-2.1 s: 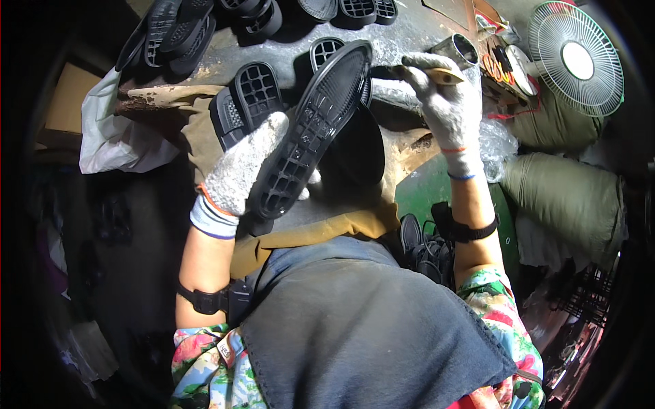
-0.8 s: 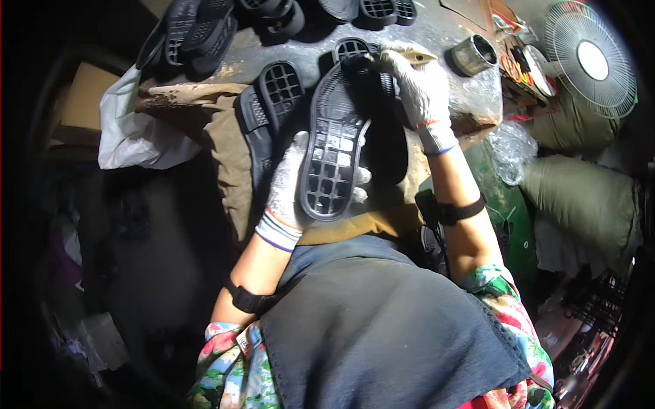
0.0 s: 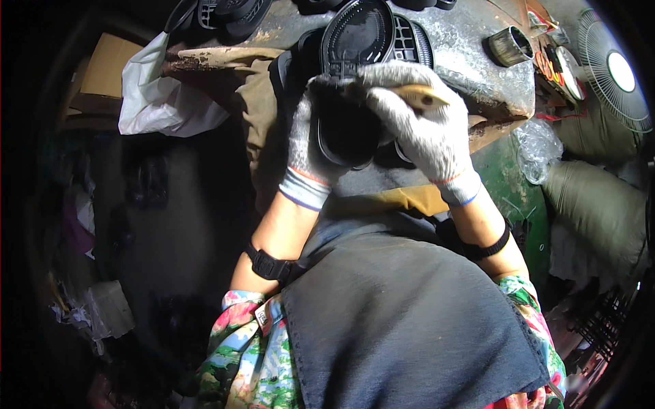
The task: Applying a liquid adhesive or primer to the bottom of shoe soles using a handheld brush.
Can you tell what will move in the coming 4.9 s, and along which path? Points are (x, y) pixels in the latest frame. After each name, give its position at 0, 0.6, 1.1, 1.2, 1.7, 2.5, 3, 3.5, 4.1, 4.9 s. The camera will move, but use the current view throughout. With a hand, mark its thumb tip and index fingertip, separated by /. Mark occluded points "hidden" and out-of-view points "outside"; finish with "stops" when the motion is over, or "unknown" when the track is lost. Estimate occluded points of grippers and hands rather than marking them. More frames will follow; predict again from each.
wooden-handled brush: (384, 92) (409, 87) (341, 145) (361, 152) (341, 127) (380, 42) hidden hidden (538, 47) (549, 57)
black rubber shoe sole: (351, 77) (303, 61) (297, 62) (292, 63) (291, 64) (287, 149) hidden hidden hidden hidden
black rubber shoe sole: (407, 56) (407, 56) (407, 56) (407, 56) (407, 56) (407, 56) (407, 56) (407, 56) (445, 88) outside
left hand: (384, 132)/(374, 97) (255, 74)/(325, 56) (257, 73)/(313, 51) (247, 73)/(307, 55) (252, 86)/(297, 75) (236, 157)/(295, 159) (160, 353)/(141, 324) (368, 67)/(374, 60) (406, 59)/(425, 57) outside/(440, 4)
right hand: (373, 101)/(370, 82) (402, 99)/(398, 76) (337, 152)/(331, 134) (357, 160)/(351, 143) (339, 129)/(337, 112) (378, 45)/(373, 25) (450, 30)/(456, 2) (490, 30)/(496, 4) (529, 43)/(529, 40) (562, 69)/(558, 62)

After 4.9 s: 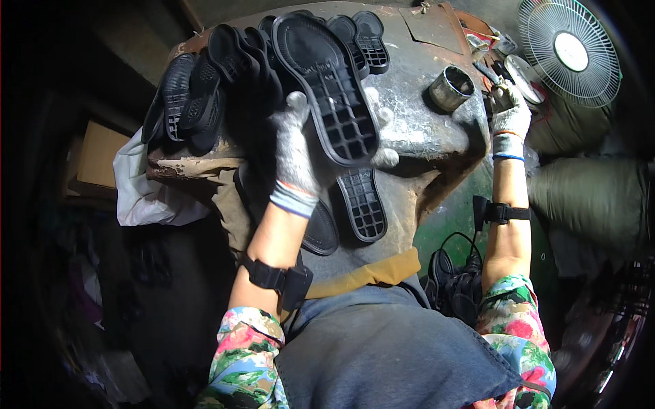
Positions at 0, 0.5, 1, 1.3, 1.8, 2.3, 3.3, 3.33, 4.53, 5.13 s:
wooden-handled brush: (495, 80) (430, 76) (392, 158) (380, 183) (404, 107) (377, 123) (354, 170) (350, 176) (336, 94) (360, 58)
black rubber shoe sole: (330, 90) (373, 157) (348, 137) (330, 128) (338, 183) (338, 193) (322, 173) (319, 172) (269, 233) hidden
left hand: (291, 90)/(360, 86) (326, 148)/(379, 169) (307, 138)/(359, 139) (291, 143)/(307, 123) (307, 178)/(344, 187) (302, 183)/(352, 191) (288, 174)/(323, 170) (287, 170)/(324, 164) (255, 248)/(261, 230) (179, 407)/(166, 381)
right hand: (510, 87)/(505, 80) (441, 83)/(428, 63) (392, 157)/(385, 139) (370, 191)/(367, 171) (397, 113)/(395, 103) (366, 126)/(365, 120) (352, 172)/(350, 156) (349, 180)/(349, 161) (362, 139)/(343, 112) (320, 114)/(310, 93)

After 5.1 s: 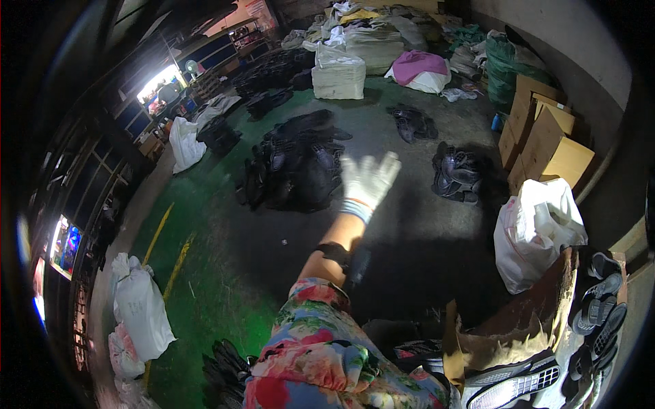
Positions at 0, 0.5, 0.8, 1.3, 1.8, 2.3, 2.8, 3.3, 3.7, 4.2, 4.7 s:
left hand: (344, 157)/(373, 156) outside/(495, 402) outside/(511, 391) (564, 394)/outside outside (552, 400)/outside (548, 397)/(541, 401) (522, 405)/outside (525, 402)/outside (526, 397)/outside (555, 380)/outside

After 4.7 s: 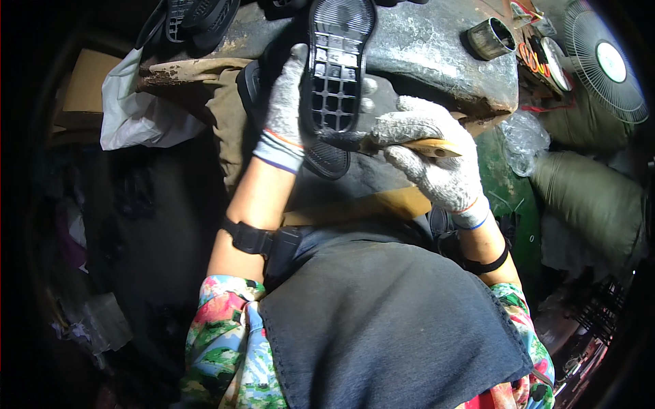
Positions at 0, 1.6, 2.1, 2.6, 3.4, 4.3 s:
wooden-handled brush: (394, 144) (363, 10) outside (518, 39) outside (412, 92)
black rubber shoe sole: (337, 61) (157, 251) hidden hidden hidden hidden
black rubber shoe sole: (322, 153) (322, 153) (322, 153) (314, 77) outside (364, 12)
left hand: (294, 50)/(356, 56) (146, 281)/(161, 262) (207, 138)/(205, 119) (306, 74)/(321, 66) outside (327, 26)/(366, 27)
right hand: (387, 151)/(383, 136) (360, 10)/outside (460, 3)/outside (510, 34)/(509, 31) (521, 17)/(521, 1) (408, 94)/(401, 78)

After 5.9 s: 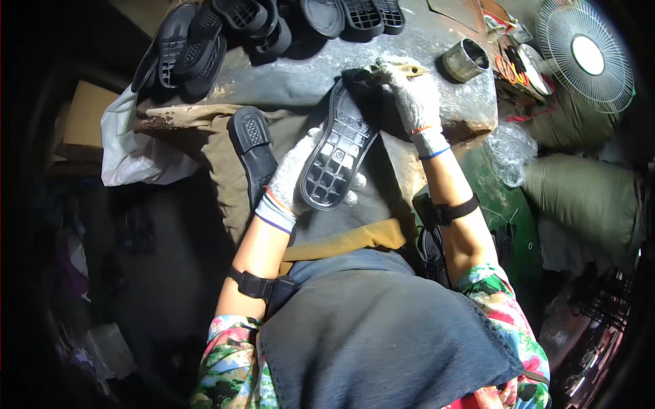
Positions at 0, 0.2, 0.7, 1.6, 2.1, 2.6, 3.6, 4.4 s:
wooden-handled brush: (387, 72) (364, 106) (350, 180) (336, 56) (367, 51) (401, 49) (500, 59) (417, 47)
black rubber shoe sole: (343, 140) (328, 141) (300, 107) (279, 175) hidden hidden hidden hidden
black rubber shoe sole: (256, 164) (256, 164) (256, 164) (256, 164) (256, 164) (254, 148) (297, 41) (357, 122)
left hand: (313, 131)/(354, 139) (301, 136)/(338, 141) (261, 106)/(320, 103) (253, 216)/(255, 194) (171, 402)/(153, 374) (261, 153)/(252, 141) (270, 89)/(263, 64) (313, 112)/(368, 129)
right hand: (386, 68)/(384, 66) (368, 105)/(366, 97) (350, 185)/(343, 168) (356, 77)/(345, 57) (328, 59)/(314, 36) (410, 55)/(408, 38) (509, 63)/(505, 58) (429, 57)/(415, 36)

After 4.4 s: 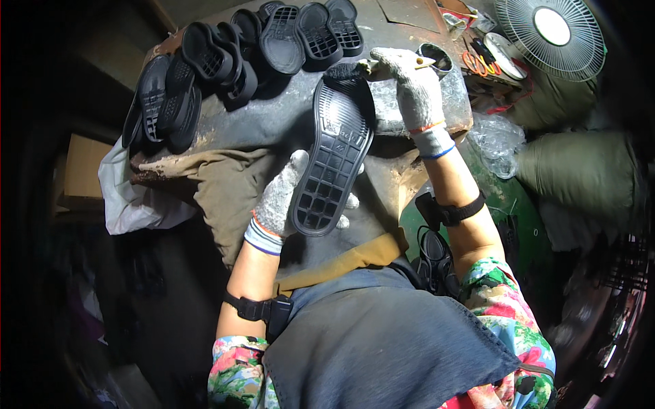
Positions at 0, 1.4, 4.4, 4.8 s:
wooden-handled brush: (381, 66) (342, 123) hidden (227, 168)
black rubber shoe sole: (333, 151) (317, 176) hidden hidden
left hand: (291, 148)/(345, 155) (285, 174)/(327, 173) outside/(175, 400) (174, 279)/(164, 265)
right hand: (394, 74)/(375, 56) (337, 125)/(332, 116) (285, 96)/(271, 75) (218, 184)/(226, 168)

